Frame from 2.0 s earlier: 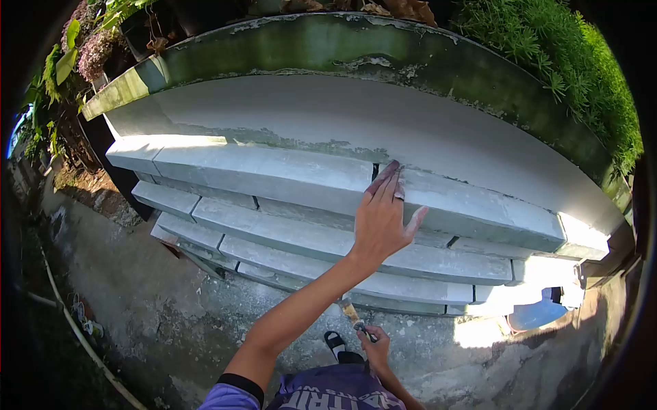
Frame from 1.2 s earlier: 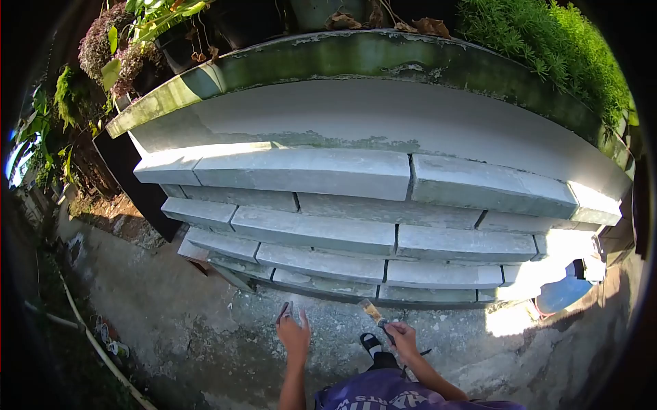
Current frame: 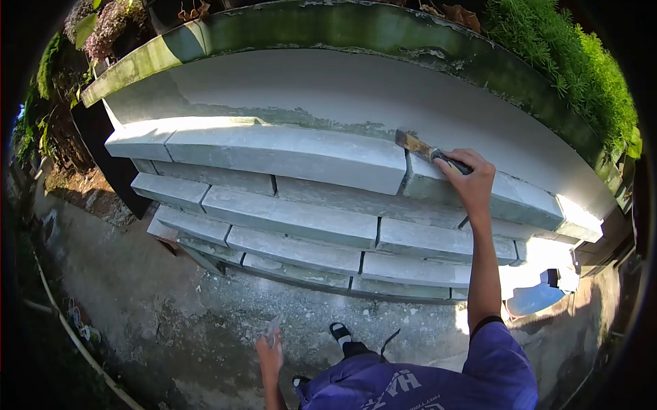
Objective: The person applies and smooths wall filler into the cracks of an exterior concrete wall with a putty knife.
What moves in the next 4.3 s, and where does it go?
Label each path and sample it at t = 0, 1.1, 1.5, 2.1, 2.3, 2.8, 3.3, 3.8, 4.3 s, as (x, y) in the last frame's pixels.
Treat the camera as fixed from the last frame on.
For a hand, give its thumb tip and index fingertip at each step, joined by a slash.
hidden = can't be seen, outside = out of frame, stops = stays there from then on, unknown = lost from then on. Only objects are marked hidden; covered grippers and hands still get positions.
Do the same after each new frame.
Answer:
putty knife with black handle: (432, 154) (413, 146) (408, 147) (430, 151) (404, 146) (417, 150) (424, 146) (420, 153) (297, 288)
folded piece of sandpaper: (273, 330) (309, 332) (291, 344) (274, 348) (279, 341) (279, 336) (281, 332) (253, 344) (235, 370)
left hand: (275, 335)/(275, 328) (312, 339)/(310, 333) (294, 352)/(293, 349) (277, 356)/(276, 349) (282, 349)/(281, 344) (278, 349)/(274, 342) (280, 344)/(276, 337) (254, 354)/(252, 347) (238, 379)/(237, 372)
right hand: (444, 161)/(451, 154) (423, 155)/(432, 149) (415, 156)/(425, 151) (438, 160)/(447, 155) (419, 158)/(428, 152) (427, 160)/(435, 154) (430, 156)/(440, 151) (428, 167)/(443, 163) (296, 286)/(293, 288)

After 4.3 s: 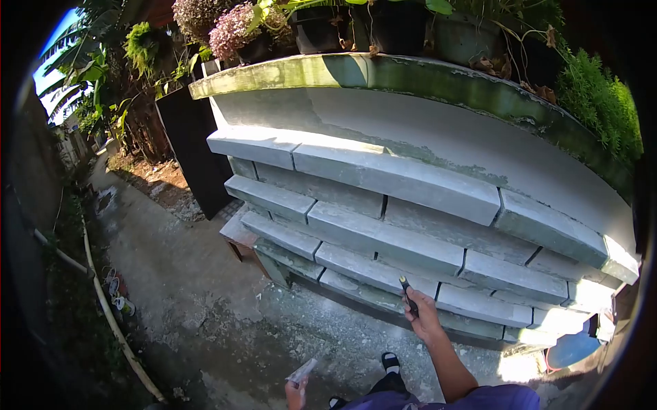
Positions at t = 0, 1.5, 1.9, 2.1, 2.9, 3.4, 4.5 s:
putty knife with black handle: (408, 293) (301, 175) (297, 124) (297, 117) (297, 129) (293, 264) (297, 143)
folded piece of sandpaper: (302, 372) (243, 170) (252, 144) (252, 144) (252, 141) (252, 140) (242, 264)
left hand: (303, 381)/(302, 374) (245, 186)/(245, 168) (252, 156)/(255, 140) (255, 153)/(256, 139) unknown
right hand: (409, 290)/(403, 293) (288, 188)/(301, 173) (294, 134)/(297, 120) (292, 127)/(297, 113) (292, 141)/(297, 126) (288, 264)/(302, 255) (294, 157)/(300, 139)

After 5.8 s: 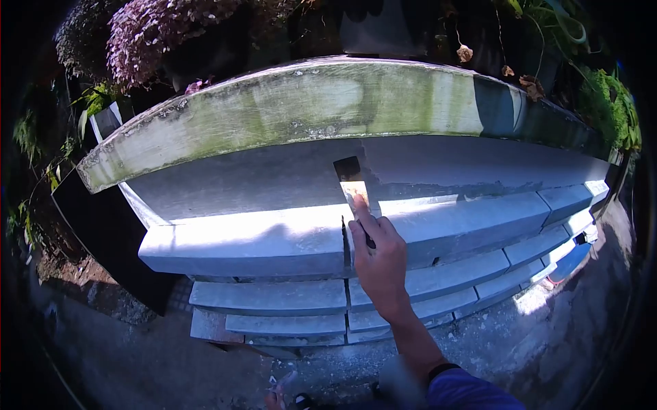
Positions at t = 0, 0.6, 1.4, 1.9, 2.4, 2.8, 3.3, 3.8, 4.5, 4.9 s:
putty knife with black handle: (357, 203) (347, 202) (310, 177) (298, 188) (303, 176) (275, 277) (295, 359) (316, 367) (342, 313) (299, 218)
folded piece of sandpaper: (283, 384) (275, 384) (248, 370) (242, 366) (248, 364) (250, 359) (267, 360) (284, 361) (224, 235) (231, 244)
left hand: (280, 391)/(276, 386) (270, 389)/(268, 383) (237, 374)/(238, 370) (234, 368)/(236, 366) (239, 366)/(242, 364) (242, 366)/(245, 361) (297, 375)/(302, 362) (316, 383)/(312, 364) (237, 261)/(227, 231) (236, 257)/(234, 237)
right hand: (354, 224)/(355, 196) (341, 219)/(351, 188) (292, 187)/(297, 187) (300, 172)/(299, 177) (296, 160)/(303, 159) (247, 286)/(292, 254) (288, 363)/(296, 351) (312, 380)/(314, 357) (307, 358)/(332, 312) (253, 253)/(271, 237)

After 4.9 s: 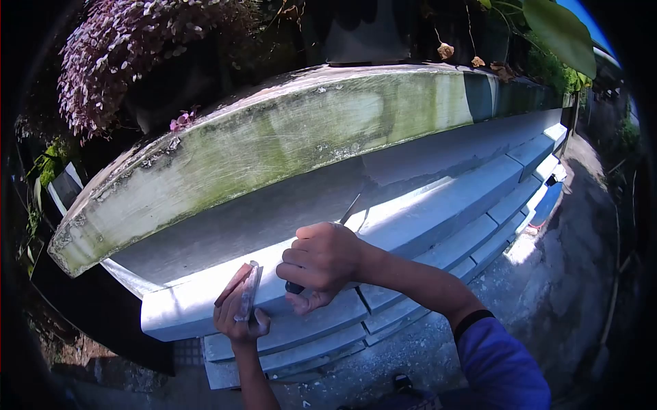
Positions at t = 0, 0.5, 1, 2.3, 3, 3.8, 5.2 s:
putty knife with black handle: (324, 244) (331, 237) (327, 247) (324, 211) (311, 211) (306, 223) (441, 376)
right hand: (287, 295)/(302, 272) (292, 294)/(314, 276) (298, 321)/(317, 297) (280, 279)/(305, 246) (273, 293)/(292, 254) (268, 293)/(293, 254) (429, 367)/(437, 375)

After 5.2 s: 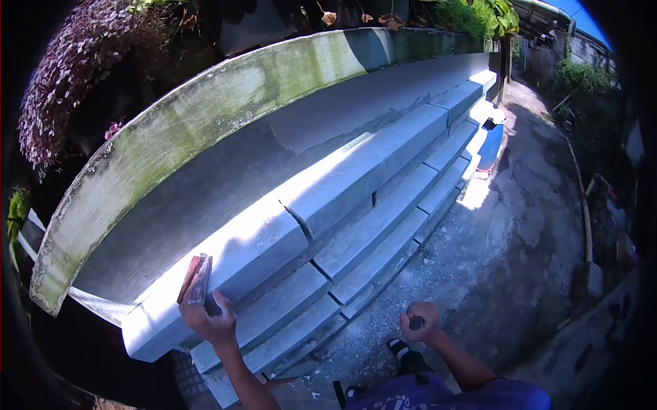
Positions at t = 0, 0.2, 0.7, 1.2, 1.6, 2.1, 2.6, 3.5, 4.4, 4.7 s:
putty knife with black handle: (417, 321) (448, 347) (455, 337) (486, 296) (481, 280) (447, 288) (455, 292) (275, 185) (261, 194) (293, 270)
folded piece of sandpaper: (198, 280) (200, 284) (197, 297) (345, 263) (341, 249) (328, 244) (351, 306) (361, 376) (332, 386) (322, 386)
left hand: (214, 294)/(203, 267) (216, 297)/(205, 268) (210, 308)/(198, 300) (363, 275)/(352, 250) (368, 264)/(341, 237) (378, 249)/(351, 255) (378, 322)/(357, 311) (380, 387)/(374, 391) (352, 402)/(343, 397) (334, 406)/(323, 398)
right hand: (401, 315)/(412, 321) (436, 340)/(442, 348) (440, 333)/(446, 340) (474, 294)/(481, 300) (468, 279)/(477, 285) (433, 290)/(444, 293) (440, 294)/(451, 297) (252, 235)/(263, 223) (241, 235)/(251, 226) (280, 335)/(289, 311)

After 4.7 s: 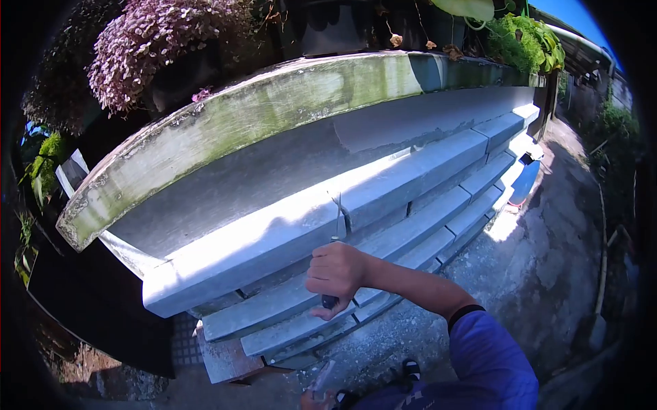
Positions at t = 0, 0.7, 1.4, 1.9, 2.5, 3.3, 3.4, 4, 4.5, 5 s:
putty knife with black handle: (336, 249) (435, 350) (459, 316) (364, 192) (290, 180) (292, 159) (284, 175) (313, 176) (322, 173) (316, 181)
folded piece of sandpaper: (322, 376) (310, 275) (355, 264) (332, 378) (283, 389) (263, 379) (261, 378) (211, 315) (228, 265) (229, 266)
left hand: (328, 397)/(320, 387) (332, 307)/(308, 283) (382, 281)/(371, 277) (337, 374)/(312, 379) (302, 395)/(283, 392) (272, 388)/(258, 379) (261, 385)/(257, 380) (227, 321)/(208, 307) (243, 276)/(228, 257) (243, 274)/(230, 257)
right hand: (310, 305)/(324, 284) (423, 344)/(432, 349) (446, 318)/(456, 320) (334, 244)/(348, 222) (271, 233)/(280, 213) (269, 192)/(289, 169) (260, 232)/(276, 203) (291, 232)/(304, 200) (304, 226)/(316, 202) (292, 240)/(305, 210)

